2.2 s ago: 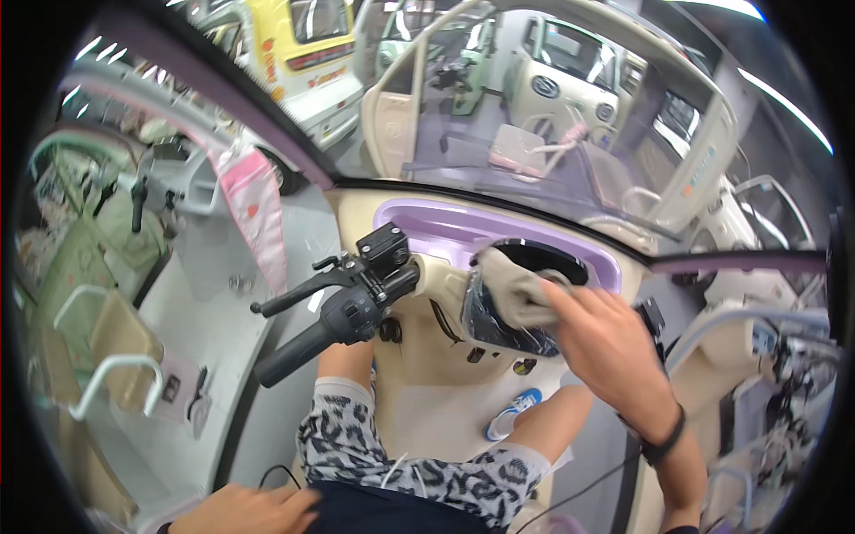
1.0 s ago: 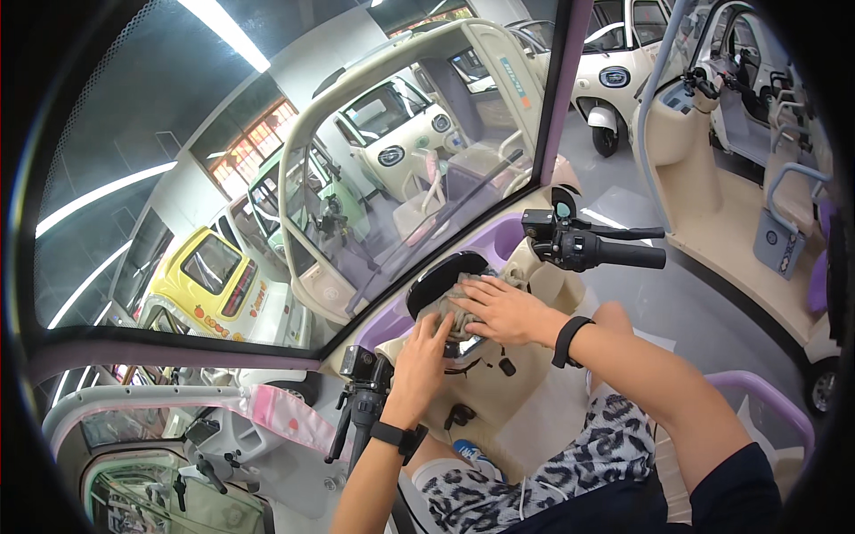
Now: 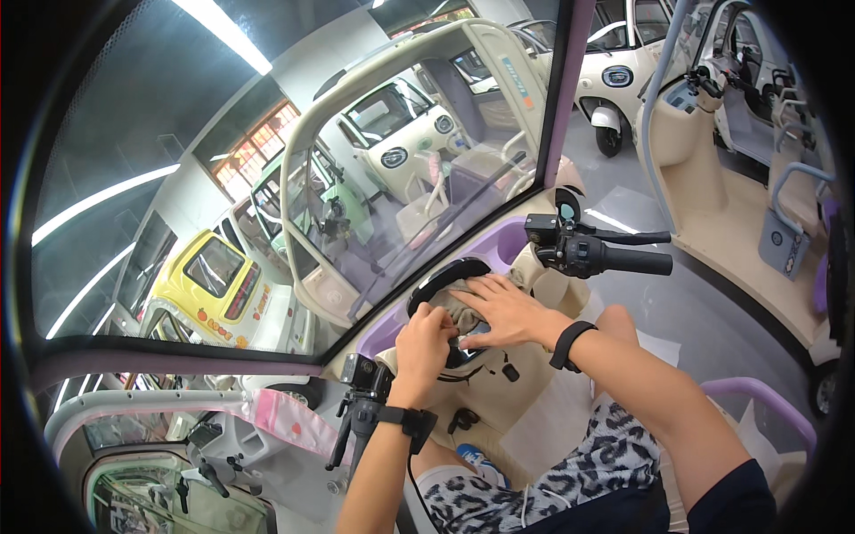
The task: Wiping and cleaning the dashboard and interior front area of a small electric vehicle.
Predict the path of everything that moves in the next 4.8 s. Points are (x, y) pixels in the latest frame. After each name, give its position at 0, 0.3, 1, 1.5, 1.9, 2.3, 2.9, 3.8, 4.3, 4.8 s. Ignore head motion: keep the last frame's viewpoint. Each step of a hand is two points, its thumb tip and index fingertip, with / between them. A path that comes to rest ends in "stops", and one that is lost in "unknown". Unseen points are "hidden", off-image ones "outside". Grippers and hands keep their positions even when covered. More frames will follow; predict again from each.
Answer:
left hand: (447, 328)/(445, 323) (436, 333)/(436, 321) (439, 359)/(452, 346) (438, 362)/(458, 344) (428, 361)/(453, 344) (430, 356)/(449, 343) (433, 362)/(455, 341) (436, 360)/(439, 354) (439, 352)/(437, 350) (440, 353)/(443, 345)

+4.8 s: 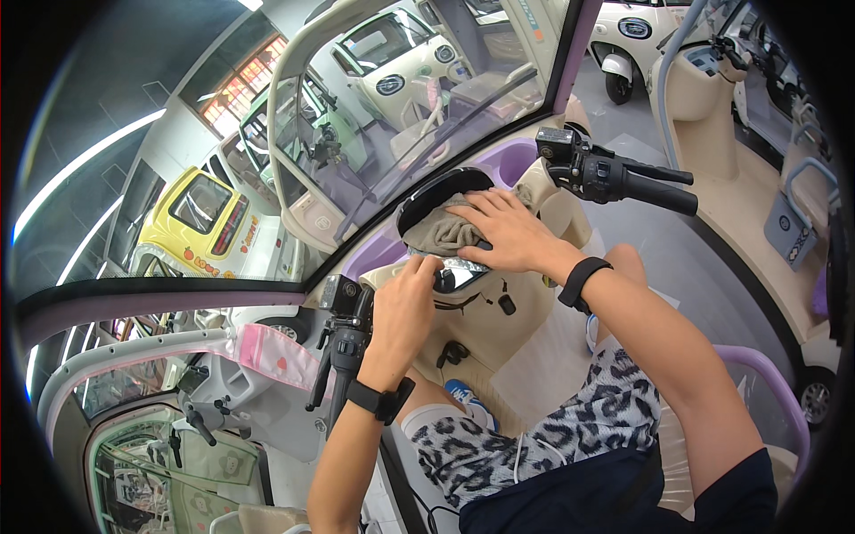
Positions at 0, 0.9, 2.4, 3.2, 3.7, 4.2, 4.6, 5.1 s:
left hand: (432, 279)/(436, 269) (428, 277)/(428, 274) (442, 272)/(438, 270) (441, 293)/(443, 275) (443, 302)/(444, 277) (443, 310)/(441, 267) (441, 308)/(432, 267) (436, 252)/(430, 241)

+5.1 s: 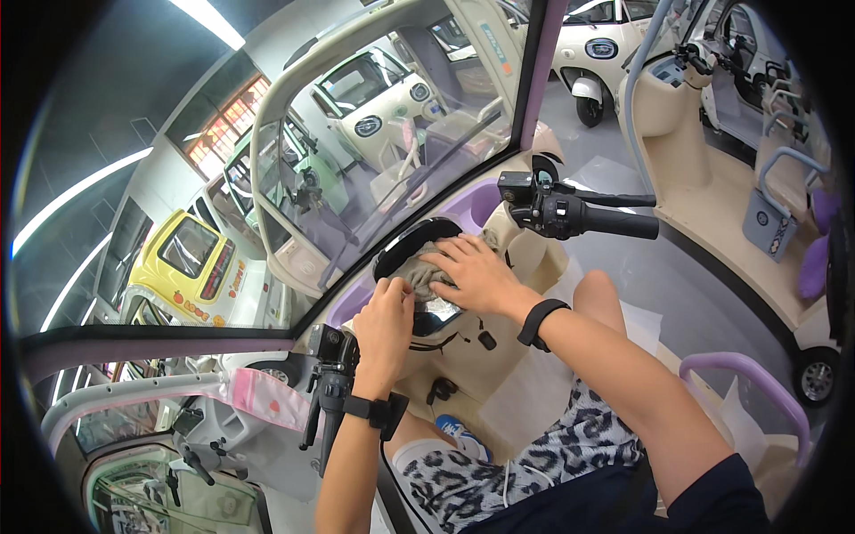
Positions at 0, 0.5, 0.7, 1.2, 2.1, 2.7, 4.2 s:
gray-beige cleaning cloth: (423, 274) (420, 274) (417, 276) (428, 276) (400, 311) (403, 311) hidden
left hand: (410, 297)/(404, 288) (398, 305)/(395, 302) (396, 337)/(397, 331) (424, 369)/(423, 336) (421, 401)/(417, 390) (366, 382)/(334, 402) (367, 389)/(340, 406)
right hand: (437, 284)/(426, 252) (436, 278)/(427, 251) (439, 279)/(428, 252) (451, 279)/(434, 257) (420, 322)/(401, 295) (414, 322)/(399, 296) unknown

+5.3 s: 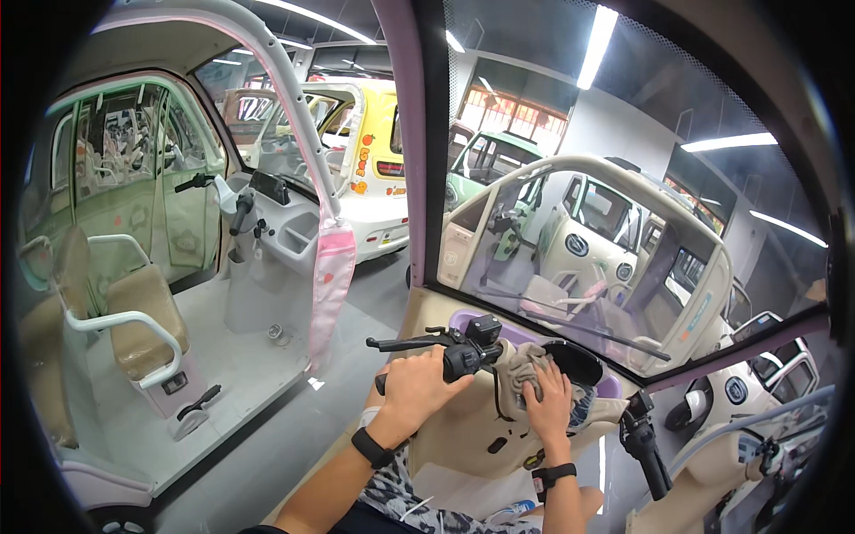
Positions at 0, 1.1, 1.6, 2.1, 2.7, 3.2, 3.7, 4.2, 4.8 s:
left hand: (467, 378)/(433, 360) (461, 349)/(435, 363) (472, 363)/(437, 362) (471, 364)/(437, 362) (466, 384)/(436, 362) (465, 382)/(437, 362) (464, 383)/(436, 361) (456, 382)/(434, 354) (457, 378)/(432, 350)

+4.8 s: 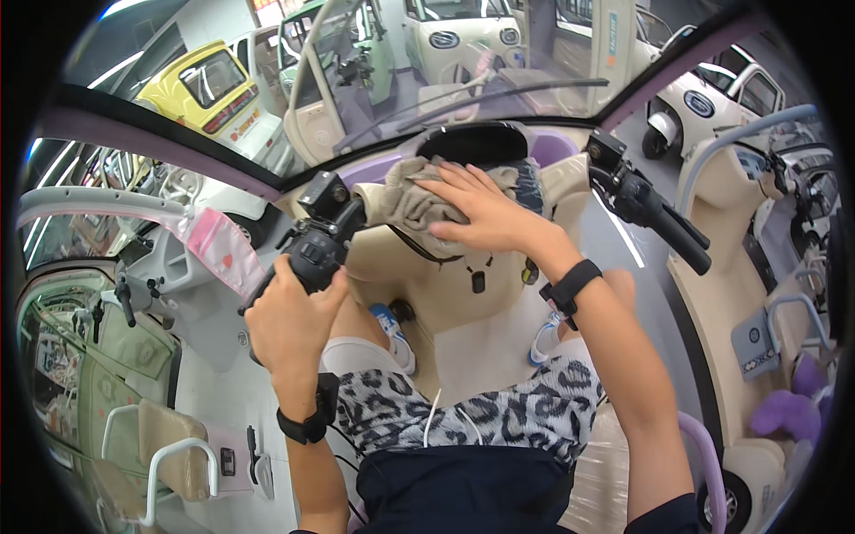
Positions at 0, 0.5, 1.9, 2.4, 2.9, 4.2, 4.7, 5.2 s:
gray-beige cleaning cloth: (432, 200) (425, 194) (456, 184) (473, 179) (453, 195) (497, 210) (706, 217) (663, 223)
right hand: (435, 230)/(424, 179) (445, 199)/(430, 179) (462, 199)/(460, 171) (496, 194)/(490, 167) (476, 217)/(468, 191) (535, 240)/(523, 206) (735, 219)/(742, 183) (670, 226)/(680, 205)

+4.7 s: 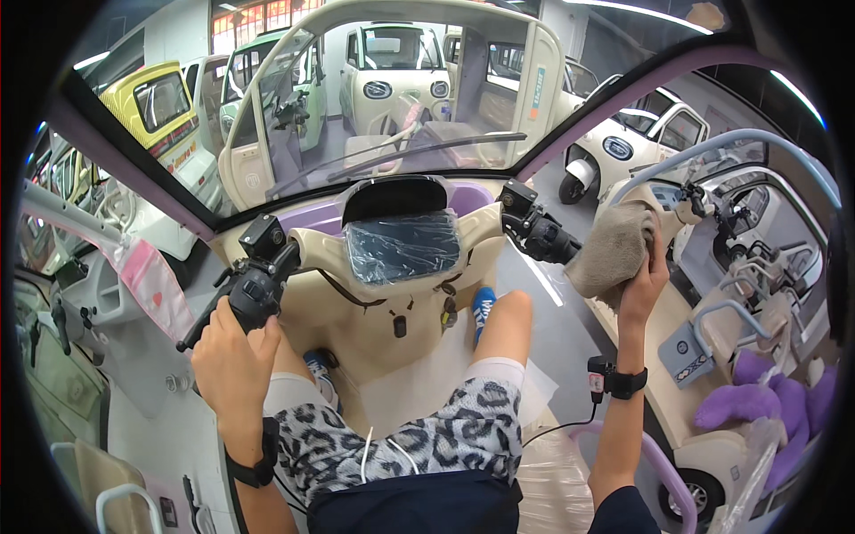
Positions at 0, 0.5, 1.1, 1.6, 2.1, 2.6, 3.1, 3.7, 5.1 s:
gray-beige cleaning cloth: (613, 250) (574, 260) (582, 263) (579, 260) stops
right hand: (641, 247)/(647, 216) (580, 262)/(589, 243) (586, 259)/(575, 263) (587, 257)/(579, 254) (585, 261)/(581, 251) (581, 266)/(584, 245) (581, 270)/(589, 239) stops

